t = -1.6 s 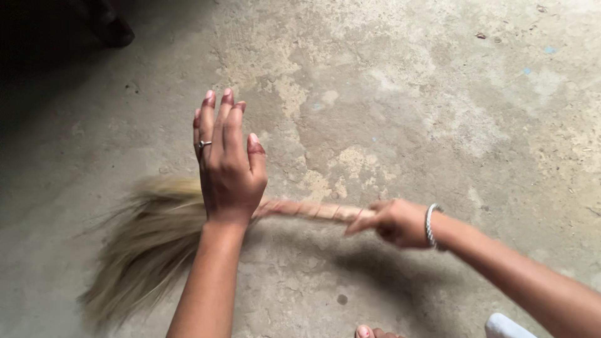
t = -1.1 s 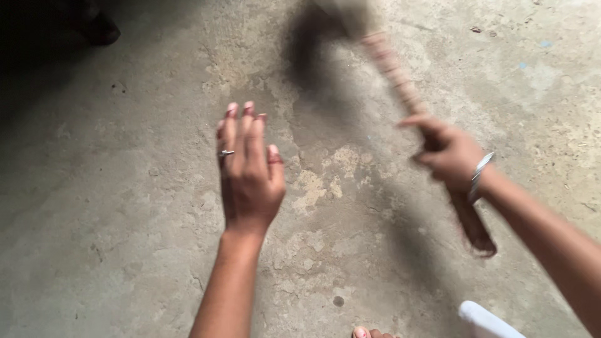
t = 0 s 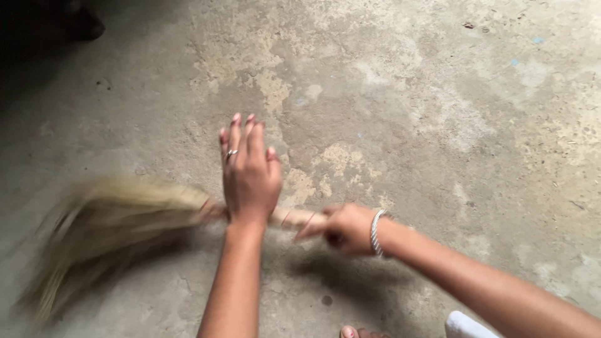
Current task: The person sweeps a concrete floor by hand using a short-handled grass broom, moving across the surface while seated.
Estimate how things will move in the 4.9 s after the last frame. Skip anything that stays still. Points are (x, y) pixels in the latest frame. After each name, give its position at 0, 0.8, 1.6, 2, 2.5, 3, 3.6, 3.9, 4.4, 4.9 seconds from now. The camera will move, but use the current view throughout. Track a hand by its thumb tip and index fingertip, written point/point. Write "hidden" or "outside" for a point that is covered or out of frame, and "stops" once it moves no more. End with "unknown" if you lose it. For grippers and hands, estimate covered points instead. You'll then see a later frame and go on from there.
short-handled grass broom: (218, 210) (300, 184) (278, 157) (379, 57) (390, 90) (242, 218) (300, 109) (306, 140) (280, 129) (433, 77)
left hand: (264, 147)/(259, 122) (282, 159)/(270, 130) (285, 206)/(261, 175) stops
right hand: (334, 239)/(303, 237) (357, 217)/(320, 208) (356, 205)/(328, 197) (386, 162)/(379, 145) (405, 159)/(394, 141) (350, 219)/(319, 217) (368, 185)/(336, 173) (379, 195)/(360, 184) (353, 201)/(332, 193) (421, 151)/(420, 119)

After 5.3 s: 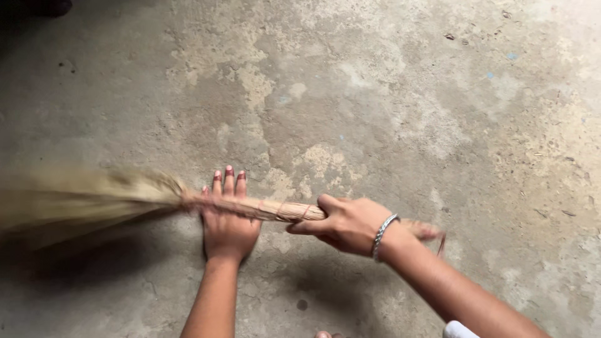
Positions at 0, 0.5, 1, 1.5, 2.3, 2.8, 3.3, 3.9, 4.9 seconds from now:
short-handled grass broom: (225, 204) (399, 68) (348, 101) (213, 208) (215, 199) (380, 66) (351, 105) (235, 185) (399, 87)
right hand: (314, 222)/(293, 212) (380, 155)/(382, 123) (379, 174)/(366, 150) (316, 231)/(285, 218) (313, 222)/(284, 218) (371, 167)/(370, 124) (383, 178)/(369, 154) (327, 225)/(299, 220) (407, 156)/(398, 134)

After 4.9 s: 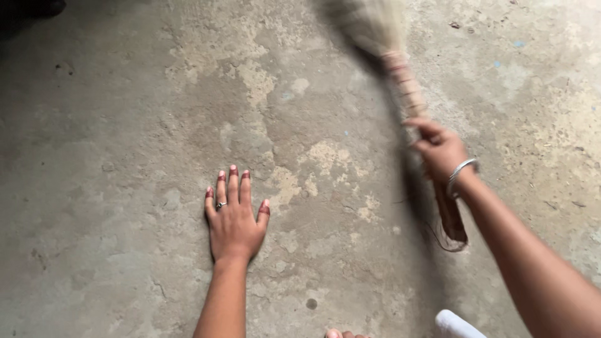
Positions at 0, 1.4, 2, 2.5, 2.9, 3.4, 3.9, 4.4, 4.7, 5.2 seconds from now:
short-handled grass broom: (403, 80) (254, 170) (212, 154) (430, 51) (156, 188) (431, 48) (252, 149) (335, 35) (262, 150) (359, 43)
right hand: (411, 150)/(401, 129) (336, 208)/(312, 203) (306, 208)/(272, 194) (408, 112)/(409, 83) (281, 205)/(259, 197) (399, 106)/(396, 78) (333, 189)/(303, 184) (361, 121)/(345, 110) (352, 187)/(323, 178) (378, 136)/(365, 123)

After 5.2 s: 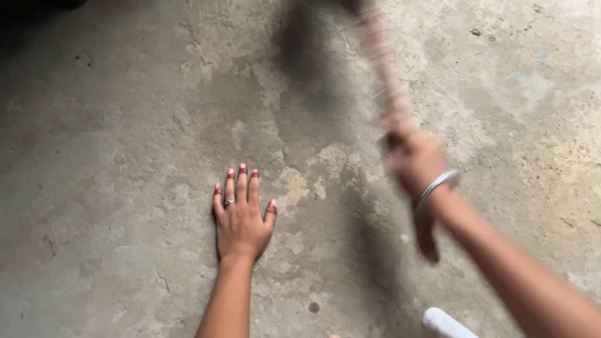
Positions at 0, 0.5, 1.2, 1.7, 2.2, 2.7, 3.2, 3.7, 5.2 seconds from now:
short-handled grass broom: (377, 45) (448, 80) (353, 124) (262, 147) (462, 73) (345, 74) (386, 133) (418, 212) (322, 140)
left hand: (272, 203)/(251, 171) (272, 203)/(252, 171) (271, 205)/(250, 177) (270, 205)/(251, 172) (272, 203)/(253, 172) (366, 117)/(355, 126) (379, 149)/(360, 143) (397, 216)/(384, 201) (319, 157)/(307, 164)
right hand: (392, 141)/(380, 127) (456, 145)/(442, 130) (409, 195)/(378, 176) (349, 218)/(323, 208) (450, 138)/(452, 113) (395, 192)/(397, 183) (409, 203)/(423, 176) (410, 204)/(424, 177) (561, 229)/(551, 217)

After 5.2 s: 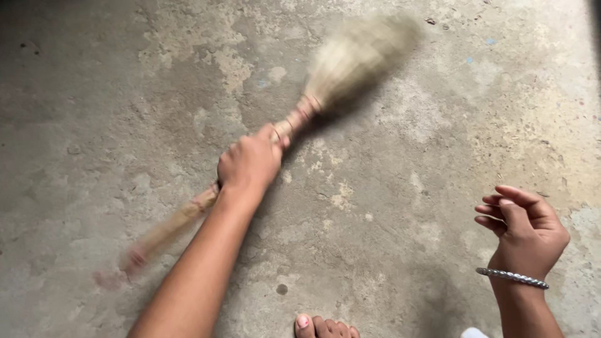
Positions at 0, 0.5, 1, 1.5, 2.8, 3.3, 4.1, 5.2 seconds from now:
short-handled grass broom: (289, 124) (328, 143) (374, 202) (372, 134) (389, 134) (315, 102) (350, 136) (319, 90)
left hand: (287, 140)/(276, 148) (316, 150)/(301, 145) (359, 197)/(357, 176) (349, 162)/(341, 148) (367, 156)/(359, 144) (314, 126)/(301, 125) (323, 160)/(320, 157) (316, 116)/(303, 105)
right hand: (510, 198)/(501, 188) (514, 177)/(504, 167) (502, 162)/(495, 154) (426, 192)/(455, 187) (438, 202)/(458, 184) (439, 202)/(457, 184) (460, 204)/(474, 188) (578, 232)/(576, 228)

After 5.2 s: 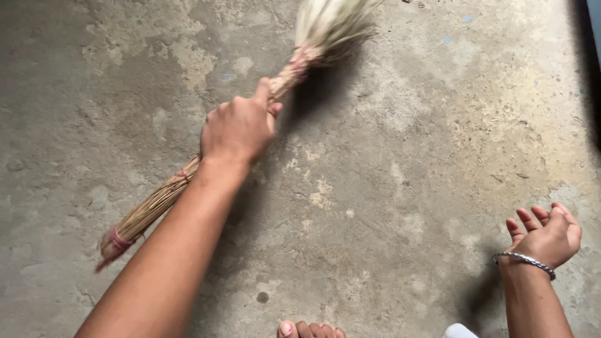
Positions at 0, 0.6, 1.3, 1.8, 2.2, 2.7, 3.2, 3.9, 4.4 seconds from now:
short-handled grass broom: (285, 80) (289, 95) (295, 201) (337, 86) (341, 89) (223, 168) (401, 60) (400, 60) (251, 145)
left hand: (283, 109)/(270, 98) (287, 126)/(279, 111) (257, 193)/(254, 162) (256, 197)/(254, 161) stops
right hand: (560, 211)/(557, 206) (510, 187)/(505, 175) (347, 229)/(331, 195) (351, 160)/(350, 136) (357, 142)/(358, 113) (287, 203)/(264, 166) (369, 111)/(390, 72) (383, 110)/(401, 80) (309, 197)/(285, 152)

